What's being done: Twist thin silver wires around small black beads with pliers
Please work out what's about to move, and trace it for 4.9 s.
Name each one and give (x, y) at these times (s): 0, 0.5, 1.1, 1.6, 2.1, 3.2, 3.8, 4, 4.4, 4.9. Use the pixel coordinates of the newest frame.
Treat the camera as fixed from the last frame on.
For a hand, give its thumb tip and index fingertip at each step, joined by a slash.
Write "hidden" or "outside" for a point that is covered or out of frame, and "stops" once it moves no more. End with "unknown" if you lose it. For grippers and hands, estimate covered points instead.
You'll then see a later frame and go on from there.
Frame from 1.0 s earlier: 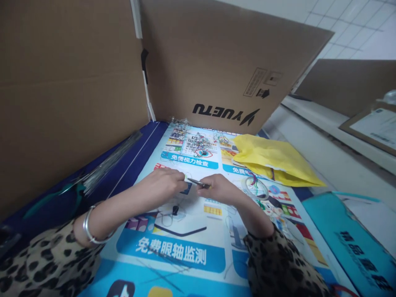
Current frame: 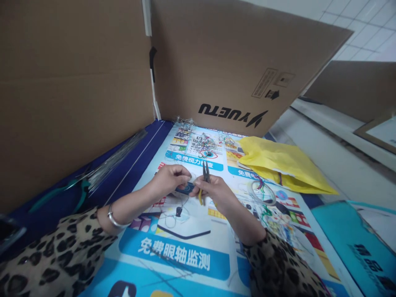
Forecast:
needle-nose pliers with yellow handles: (205, 177) (206, 177) (207, 175) (158, 276) hidden (161, 295) (166, 273) (162, 283) (164, 284) (207, 188)
thin silver wire piece with black bead: (192, 182) (191, 181) (193, 181) (179, 171) (179, 172) (177, 162) (179, 165) (180, 166) (181, 168) (195, 180)
left hand: (190, 179)/(189, 180) (193, 178)/(189, 179) (192, 178)/(188, 180) (179, 170)/(177, 172) (177, 172)/(175, 173) (175, 164)/(174, 167) (177, 167)/(176, 170) (177, 169)/(176, 171) (179, 171)/(179, 174) (190, 182)/(198, 182)
right hand: (196, 182)/(196, 184) (195, 179)/(195, 182) (198, 178)/(198, 180) outside/(176, 278) outside (180, 287)/(177, 290) (179, 269)/(179, 265) (180, 271)/(176, 273) (180, 276)/(178, 272) (204, 206)/(205, 204)

